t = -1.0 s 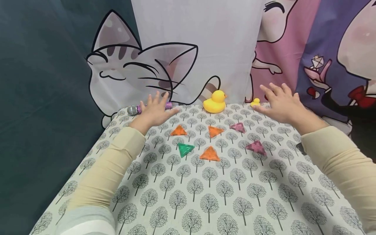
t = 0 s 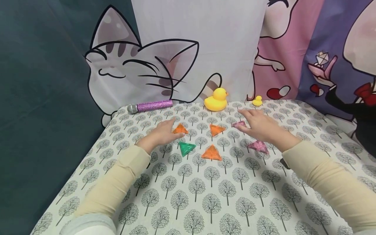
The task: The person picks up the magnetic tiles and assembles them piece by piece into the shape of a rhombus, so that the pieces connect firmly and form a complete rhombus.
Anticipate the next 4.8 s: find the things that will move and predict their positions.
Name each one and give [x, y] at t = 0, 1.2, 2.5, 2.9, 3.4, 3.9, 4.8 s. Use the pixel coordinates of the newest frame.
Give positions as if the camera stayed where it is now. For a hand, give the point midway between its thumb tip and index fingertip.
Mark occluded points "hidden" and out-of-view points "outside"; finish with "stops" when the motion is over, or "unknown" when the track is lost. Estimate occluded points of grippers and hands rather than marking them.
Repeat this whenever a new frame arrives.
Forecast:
green triangular magnetic tile: [186, 148] [189, 147] [202, 144] [205, 144] stops
left hand: [179, 125] [186, 150] [200, 143] [204, 144] stops
right hand: [237, 118] [219, 161] [218, 160] [218, 160] [220, 160] [230, 150] [250, 142]

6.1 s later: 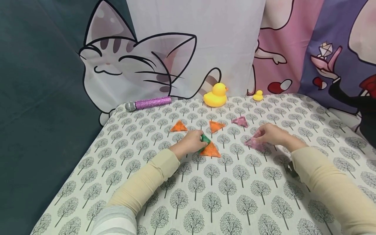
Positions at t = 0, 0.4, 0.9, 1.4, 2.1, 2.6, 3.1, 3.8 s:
green triangular magnetic tile: [206, 140] [205, 140] [205, 140] [205, 139] [205, 140] [204, 145] [208, 142] [199, 135]
pink triangular magnetic tile: [256, 142] [246, 143] [236, 146] [224, 151] [211, 153] [210, 153] [212, 153] [203, 146]
right hand: [256, 140] [245, 142] [236, 145] [223, 150] [209, 153] [211, 152] [216, 152] [219, 153]

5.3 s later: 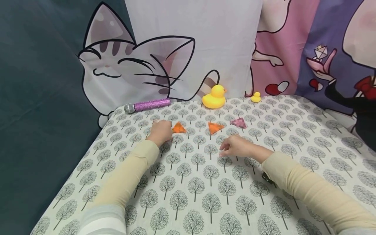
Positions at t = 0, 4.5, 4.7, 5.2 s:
orange triangular magnetic tile: [179, 129] [197, 148] [195, 147] [192, 150]
orange triangular magnetic tile: [214, 128] [209, 140] [205, 146] [197, 150]
left hand: [169, 131] [190, 150] stops
right hand: [220, 155] [213, 143] [209, 148] [201, 153]

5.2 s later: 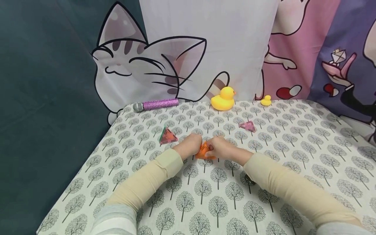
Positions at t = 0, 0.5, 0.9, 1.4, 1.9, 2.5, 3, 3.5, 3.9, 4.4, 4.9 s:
pink triangular magnetic tile: [248, 126] [248, 126] [248, 126] [248, 126] [248, 126] [242, 126] [245, 126] [242, 133] [243, 134] [243, 131] [234, 135]
left hand: [198, 150] [199, 155] stops
right hand: [208, 155] [208, 154] [211, 152] [223, 143] [232, 136] [243, 130] [248, 133] [245, 135] [248, 136] [247, 130] [237, 134]

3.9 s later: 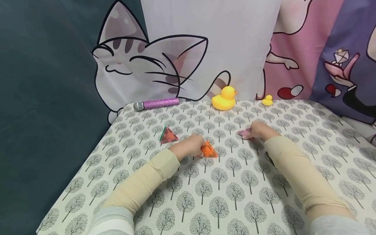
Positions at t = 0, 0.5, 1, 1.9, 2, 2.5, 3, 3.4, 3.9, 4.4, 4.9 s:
pink triangular magnetic tile: [244, 134] [245, 131] [236, 135] [222, 141] [221, 141] [217, 143] [213, 143] [212, 143] [213, 145] [212, 141] hidden
left hand: [203, 157] [202, 157] [202, 157] [202, 157] [202, 157] [202, 157] [202, 156] [203, 156] [204, 153] [200, 145] [172, 133]
right hand: [249, 136] [248, 130] [238, 134] [224, 141] [224, 141] [219, 143] [215, 143] [216, 147] [216, 148] [210, 146] [209, 146]

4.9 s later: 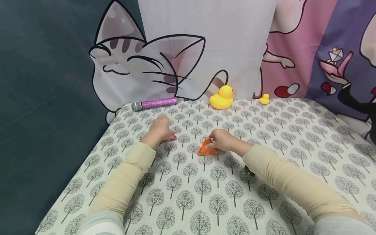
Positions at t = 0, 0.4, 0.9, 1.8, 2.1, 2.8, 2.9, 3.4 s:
green triangular magnetic tile: [164, 131] [166, 129] [182, 134] [196, 139] [200, 139] [204, 140] [205, 140] hidden
pink triangular magnetic tile: [173, 138] [170, 136] [186, 142] [198, 148] [201, 149] [206, 151] [207, 151] hidden
orange triangular magnetic tile: [206, 149] [208, 149] [216, 150] [220, 151] [221, 151] [221, 151] [221, 151] hidden
left hand: [171, 132] [168, 136] [184, 138] [197, 144] [201, 142] [206, 145] [206, 145] unknown
right hand: [208, 144] [211, 147] [219, 148] [223, 147] stops

